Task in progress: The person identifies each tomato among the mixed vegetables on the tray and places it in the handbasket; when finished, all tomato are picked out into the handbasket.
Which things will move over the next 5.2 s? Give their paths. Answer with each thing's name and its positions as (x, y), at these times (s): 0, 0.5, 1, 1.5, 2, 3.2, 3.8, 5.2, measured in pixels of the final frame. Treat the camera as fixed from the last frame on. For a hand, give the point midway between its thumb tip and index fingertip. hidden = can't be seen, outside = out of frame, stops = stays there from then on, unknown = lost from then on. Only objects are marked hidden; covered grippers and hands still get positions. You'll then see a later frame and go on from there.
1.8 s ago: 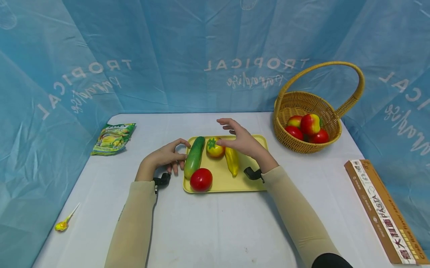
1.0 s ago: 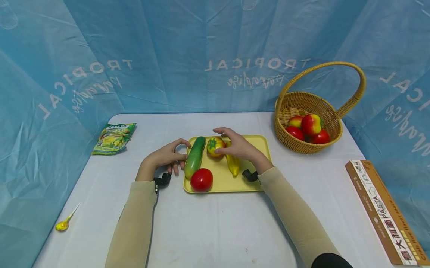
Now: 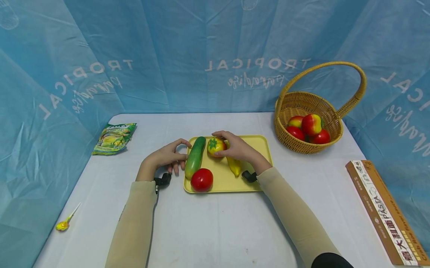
yellow-red tomato with green stem: (216, 148) (217, 148) (216, 140) (224, 133) (231, 129) (275, 123) (288, 122) (288, 111)
right hand: (209, 144) (209, 145) (211, 138) (219, 130) (226, 126) (271, 119) (283, 118) (292, 114)

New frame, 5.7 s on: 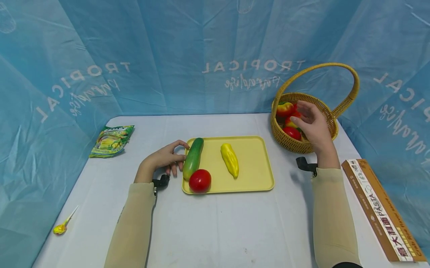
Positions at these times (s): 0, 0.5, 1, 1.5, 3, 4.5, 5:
red tomato with yellow top: (200, 181) (200, 181) (200, 181) (200, 181) (200, 181) (209, 164) (214, 157)
right hand: (288, 109) (269, 111) (231, 131) (218, 143) (192, 179) (200, 163) (208, 155)

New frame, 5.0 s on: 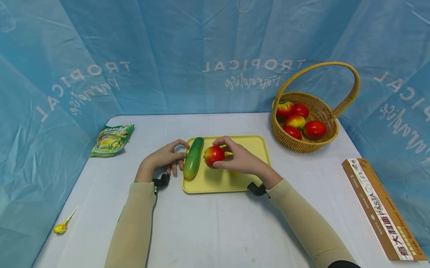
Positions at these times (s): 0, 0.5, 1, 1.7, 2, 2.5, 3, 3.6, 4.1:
red tomato with yellow top: (214, 156) (222, 149) (232, 140) (240, 133) (247, 129) (257, 123) (278, 115) (296, 115) hidden
right hand: (209, 154) (215, 148) (224, 139) (235, 133) (242, 128) (252, 122) (271, 114) (289, 111) unknown

